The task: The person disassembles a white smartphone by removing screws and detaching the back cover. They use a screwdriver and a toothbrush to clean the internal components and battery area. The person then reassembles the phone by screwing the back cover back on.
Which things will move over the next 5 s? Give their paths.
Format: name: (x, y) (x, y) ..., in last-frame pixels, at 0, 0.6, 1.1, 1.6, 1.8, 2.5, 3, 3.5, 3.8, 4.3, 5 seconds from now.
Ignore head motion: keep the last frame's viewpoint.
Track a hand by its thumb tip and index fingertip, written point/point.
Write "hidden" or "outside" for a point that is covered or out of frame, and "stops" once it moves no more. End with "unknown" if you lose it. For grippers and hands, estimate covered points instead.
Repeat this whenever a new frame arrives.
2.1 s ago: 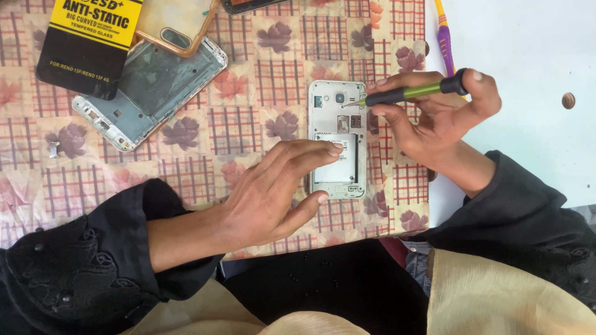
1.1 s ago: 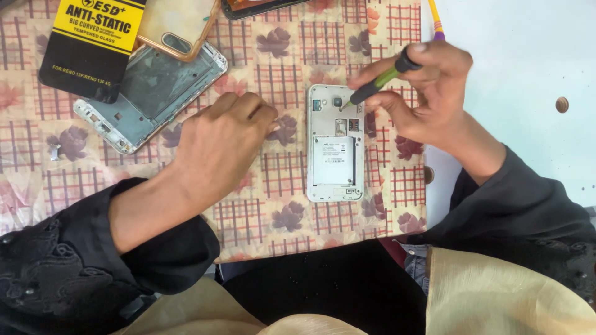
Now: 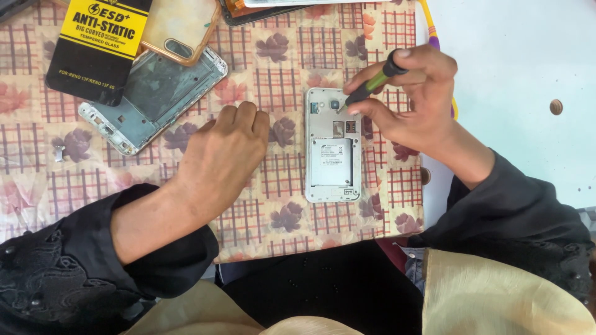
green and black screwdriver: (373, 83) (373, 75) (379, 90) (376, 85) (380, 93) (373, 106) (380, 93) (394, 92) (408, 185) (397, 200) (404, 208)
left hand: (230, 145)/(244, 132) (226, 149)/(241, 139) (297, 181)/(298, 172) (290, 179)/(302, 179) (295, 182)/(305, 181) (301, 183)/(310, 180) (299, 188)/(312, 184) (302, 180)/(315, 177) (306, 179)/(313, 157) (313, 184)/(315, 161) (314, 190)/(318, 165)
right hand: (352, 104)/(395, 59) (353, 106)/(399, 60) (350, 107)/(405, 62) (355, 108)/(397, 66) (351, 110)/(406, 70) (351, 121)/(394, 86) (364, 111)/(407, 75) (361, 104)/(432, 54) (423, 211)/(400, 157) (465, 211)/(366, 193) (475, 221)/(367, 202)

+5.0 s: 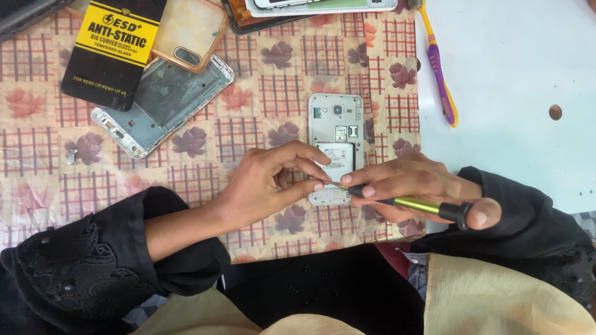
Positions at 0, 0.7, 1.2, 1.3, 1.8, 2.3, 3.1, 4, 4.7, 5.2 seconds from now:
green and black screwdriver: (403, 201) (400, 201) (401, 187) (400, 186) (389, 189) (420, 184) (407, 150) (384, 167) (376, 158) (420, 69)
white smartphone with open back: (336, 150) (336, 150) (336, 150) (336, 150) (336, 150) (336, 150) (324, 116) (323, 115) (325, 116) (327, 122)
left hand: (316, 187)/(320, 163) (317, 186)/(324, 163) (317, 190)/(328, 168) (318, 191)/(328, 168) (319, 191)/(326, 166) (312, 175)/(323, 156) (306, 174)/(298, 153) (308, 181)/(305, 158) (311, 183)/(307, 160) (313, 187)/(305, 164)
right hand: (470, 212)/(368, 197) (466, 205)/(369, 196) (462, 183)/(369, 190) (453, 179)/(368, 188) (445, 179)/(360, 192) (391, 209)/(383, 178) (382, 157)/(447, 130) (415, 175)/(362, 172) (404, 180)/(378, 137) (392, 82)/(478, 52)

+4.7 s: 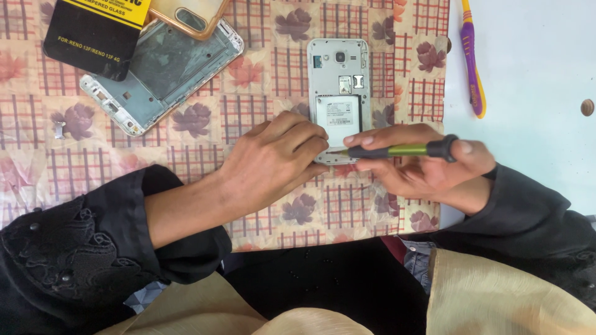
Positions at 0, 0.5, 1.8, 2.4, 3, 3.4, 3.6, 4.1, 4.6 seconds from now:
green and black screwdriver: (395, 151) (452, 54) (440, 71) (430, 125) (421, 130) (408, 147) (410, 164) (403, 161) (412, 156)
right hand: (423, 176)/(400, 128) (416, 68)/(528, 37) (409, 82)/(503, 44) (405, 137)/(479, 91) (396, 144)/(457, 105) (405, 155)/(439, 122) (394, 183)/(430, 142) (407, 167)/(420, 146) (395, 175)/(439, 136)

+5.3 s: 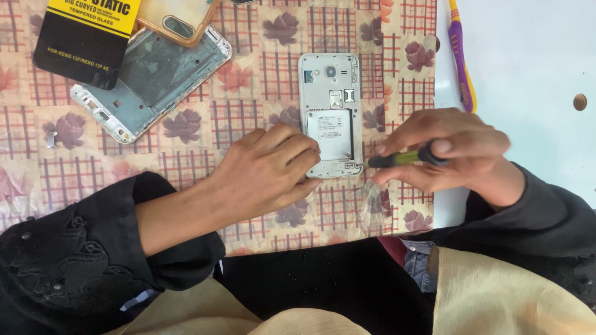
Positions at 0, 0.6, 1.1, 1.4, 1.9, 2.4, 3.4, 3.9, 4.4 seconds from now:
green and black screwdriver: (402, 158) (395, 154) (400, 154) (397, 150) (395, 152) (394, 151) (395, 182) (393, 185) (396, 188)
right hand: (391, 178)/(425, 141) (384, 172)/(419, 136) (383, 175)/(421, 136) (389, 175)/(416, 134) (385, 165)/(415, 129) (384, 173)/(411, 128) (402, 194)/(387, 177) (432, 191)/(383, 179) (437, 192)/(385, 182)

